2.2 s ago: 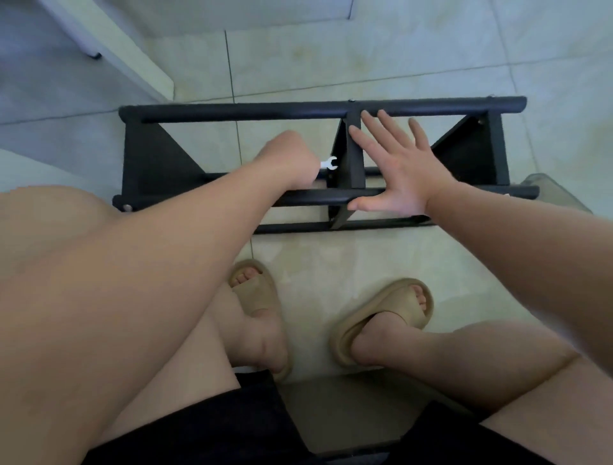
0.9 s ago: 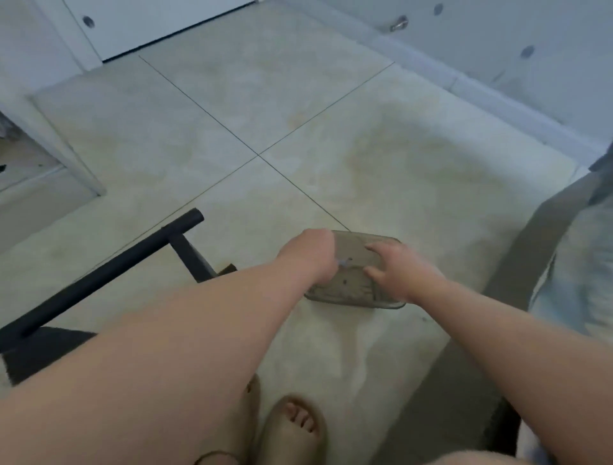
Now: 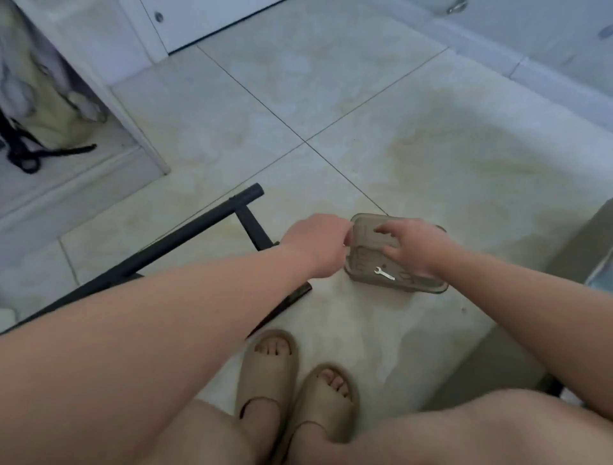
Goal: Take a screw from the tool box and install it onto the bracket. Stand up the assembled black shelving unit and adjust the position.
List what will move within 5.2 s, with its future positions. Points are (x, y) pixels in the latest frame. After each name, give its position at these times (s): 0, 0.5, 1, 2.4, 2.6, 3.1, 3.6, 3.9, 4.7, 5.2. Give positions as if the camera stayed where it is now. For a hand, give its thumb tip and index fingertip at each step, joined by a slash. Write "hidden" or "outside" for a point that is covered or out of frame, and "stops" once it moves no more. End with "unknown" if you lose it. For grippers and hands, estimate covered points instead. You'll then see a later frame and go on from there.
black three-tier shelving unit: (177, 264) (175, 304) (181, 303) (214, 113) (222, 103) (221, 102) (222, 97) stops
left hand: (338, 242)/(346, 244) (211, 318)/(211, 286) (202, 318)/(205, 304) (52, 100)/(36, 57) (84, 109)/(66, 76) (99, 124)/(84, 102) (14, 196)/(1, 158) outside (64, 212)/(39, 189) unknown
right hand: (379, 245)/(374, 228) (299, 252)/(294, 229) (294, 261)/(290, 254) outside outside outside outside (20, 229)/(24, 72) (144, 195)/(171, 144) unknown

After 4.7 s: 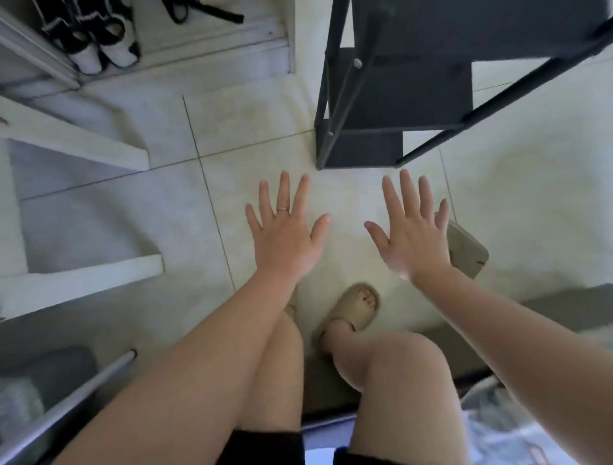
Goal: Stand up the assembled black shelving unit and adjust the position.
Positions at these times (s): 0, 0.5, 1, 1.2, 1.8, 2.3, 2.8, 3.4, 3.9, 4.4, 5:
black three-tier shelving unit: (402, 91) (402, 91) (402, 91) (402, 91) (408, 100) outside outside outside outside outside outside
left hand: (323, 212)/(301, 176) (316, 124)/(264, 19) outside outside outside outside outside unknown
right hand: (369, 221)/(389, 179) (530, 165)/(569, 28) outside outside outside outside outside outside outside outside outside

